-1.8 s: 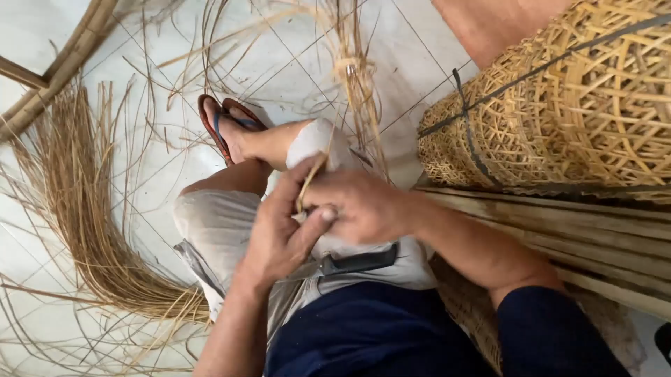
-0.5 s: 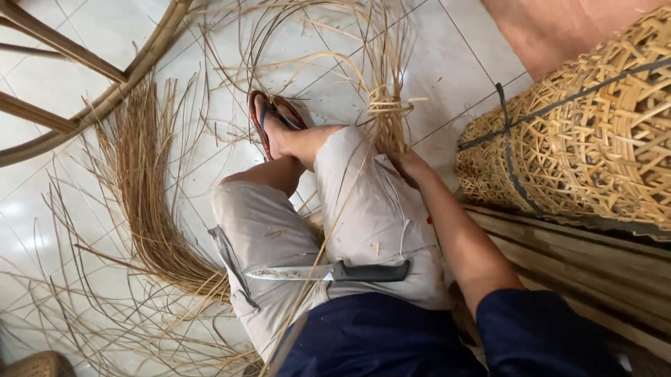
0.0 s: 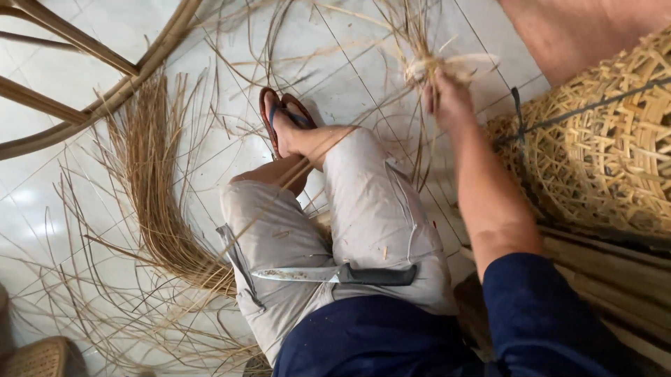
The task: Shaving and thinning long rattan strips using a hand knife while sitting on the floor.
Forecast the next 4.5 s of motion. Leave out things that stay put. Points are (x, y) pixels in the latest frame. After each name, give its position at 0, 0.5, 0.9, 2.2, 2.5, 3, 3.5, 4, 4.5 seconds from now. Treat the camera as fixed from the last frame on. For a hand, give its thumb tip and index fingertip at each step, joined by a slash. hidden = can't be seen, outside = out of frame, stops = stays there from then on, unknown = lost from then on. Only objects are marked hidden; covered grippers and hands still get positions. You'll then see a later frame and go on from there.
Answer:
long thin rattan strip: hidden hidden (233, 343) (246, 317) outside (246, 367) (254, 362) (259, 345) (286, 291)
small tied rattan bundle: (425, 69) (442, 68) (445, 94) stops
right hand: (440, 68)/(432, 79) (405, 114)/(414, 93) (259, 335)/(265, 325) (256, 318)/(253, 315) outside (333, 334)/(329, 324) (287, 355)/(281, 348) (331, 322)/(311, 285) (342, 278)/(341, 254)

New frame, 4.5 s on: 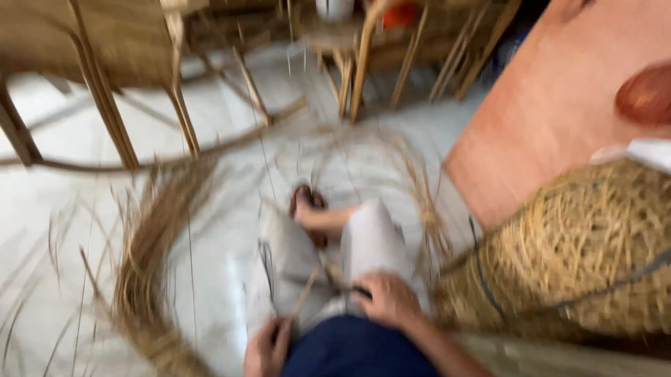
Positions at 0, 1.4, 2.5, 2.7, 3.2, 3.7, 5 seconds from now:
long thin rattan strip: (300, 299) (309, 260) (321, 288) (332, 293) (334, 288) (309, 276) (381, 314)
left hand: (288, 321)/(293, 320) (292, 274)/(296, 265) (306, 297)/(310, 298) (318, 304)/(320, 306) (297, 312)/(298, 310) (208, 292)/(209, 282) (277, 367)/(293, 355)
right hand: (351, 295)/(353, 279) (343, 297)/(336, 270) (346, 291)/(339, 280) (347, 282)/(337, 283) (395, 245)/(385, 242) (369, 298)/(352, 270) (521, 219)/(479, 207)

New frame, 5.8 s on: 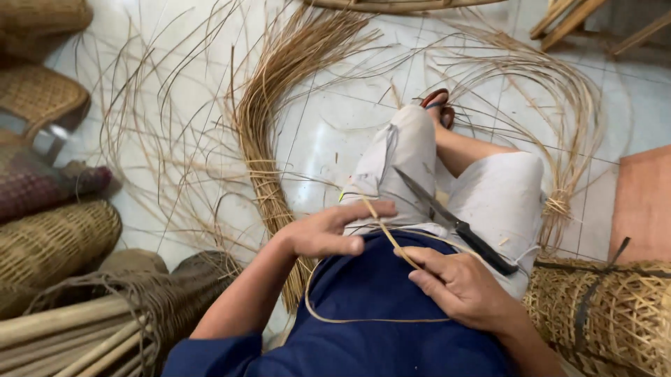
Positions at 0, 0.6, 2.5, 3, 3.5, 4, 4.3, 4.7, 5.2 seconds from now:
black-handled knife: (455, 224) (455, 224) (455, 224) (455, 224) (455, 224) (455, 224) (455, 224) (463, 210) (468, 219)
long thin rattan strip: (388, 235) (375, 226) (496, 193) (482, 203) (448, 189) (459, 208) (436, 196) (461, 161) (488, 191)
left hand: (361, 246)/(393, 212) (302, 22)/(305, 63) (419, 215)/(437, 193) unknown
right hand: (413, 275)/(395, 251) (429, 240)/(428, 197) (472, 196)/(454, 195) (525, 197)/(511, 193) (522, 190)/(510, 183) (505, 205)/(501, 199) (474, 215)/(480, 198) (465, 221)/(463, 203) (510, 224)/(507, 199)

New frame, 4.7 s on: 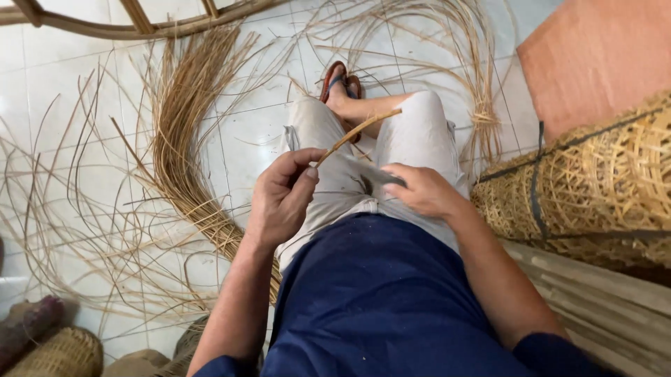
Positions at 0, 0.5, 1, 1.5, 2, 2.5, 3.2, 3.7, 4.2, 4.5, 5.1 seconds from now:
black-handled knife: (382, 177) (372, 193) (479, 182) hidden (664, 172) (663, 161) hidden (505, 182) (473, 176) (488, 180) (481, 175)
long thin rattan strip: (340, 143) (377, 159) (392, 190) (376, 184) (368, 179) (367, 176) (362, 185) (370, 169) (381, 175) (380, 174) (375, 179)
left hand: (313, 171)/(324, 158) (344, 190)/(357, 180) (372, 198)/(376, 200) (358, 199)/(363, 203) (350, 196)/(356, 203) (349, 199)/(348, 203) (348, 203)/(347, 209) (357, 191)/(362, 197) (368, 202)/(369, 210) (367, 203)/(368, 212) (351, 206)/(354, 204)
right hand: (388, 186)/(382, 169) (410, 179)/(399, 156) (374, 210)/(361, 168) (395, 202)/(382, 165) (403, 190)/(392, 153) (438, 177)/(427, 132) (412, 174)/(401, 141) (375, 216)/(366, 162) (371, 215)/(365, 163) (368, 218)/(366, 162) (366, 208)/(366, 183)

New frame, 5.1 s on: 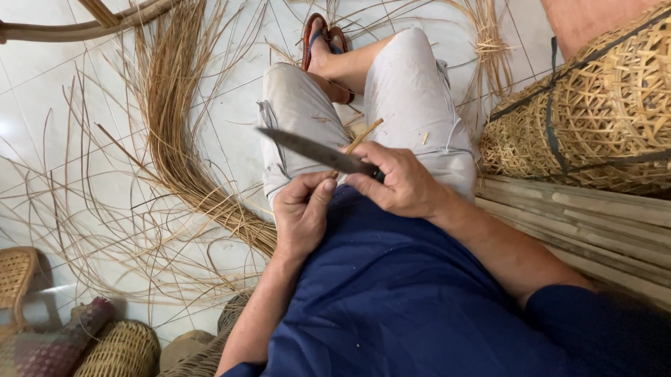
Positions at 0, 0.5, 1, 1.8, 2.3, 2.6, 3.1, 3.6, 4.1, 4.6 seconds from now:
black-handled knife: (354, 167) (352, 174) (352, 178) (354, 174) (360, 166) (367, 154) (353, 172) (387, 150) (410, 138) (405, 147)
long thin rattan strip: (353, 145) (347, 139) (354, 145) (357, 147) (329, 166) (334, 143) (360, 148) (333, 141) (346, 145) (346, 142)
left hand: (331, 179)/(335, 175) (332, 170)/(342, 186) (335, 172)/(342, 191) (332, 181)/(335, 183) (322, 174)/(330, 166) (322, 170)/(331, 166) (343, 178)/(343, 173) (321, 170)/(331, 166) (328, 175)/(334, 172) (331, 173)/(339, 172)
right hand: (345, 179)/(342, 152) (353, 180)/(347, 144) (347, 190)/(331, 136) (349, 180)/(340, 139) (386, 152)/(376, 108) (365, 171)/(353, 111) (359, 179)/(342, 146) (389, 165)/(369, 116) (405, 141)/(388, 97) (402, 157)/(377, 100)

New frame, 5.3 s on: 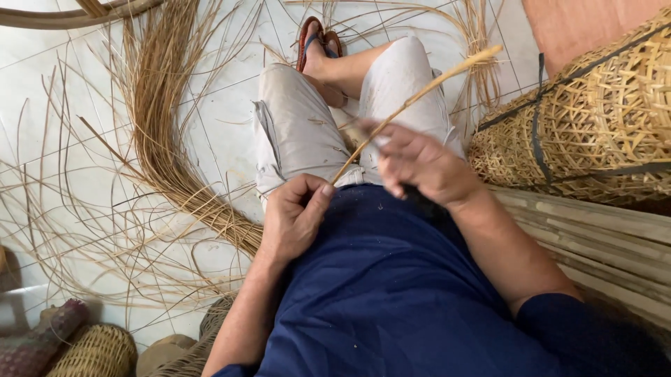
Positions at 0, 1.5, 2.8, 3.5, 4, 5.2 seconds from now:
black-handled knife: (388, 168) (353, 182) (415, 144) (475, 83) (415, 123) (343, 168)
long thin rattan strip: (362, 147) (364, 149) (350, 131) (266, 111) hidden (347, 142)
left hand: (329, 185)/(330, 195) (335, 184)/(331, 189) (317, 184)/(323, 191) (55, 237)/(53, 221) unknown
right hand: (384, 167)/(359, 126) (367, 190)/(340, 158) (406, 136)/(379, 97) (482, 71)/(466, 39) (412, 108)/(392, 76) (344, 181)/(325, 133)

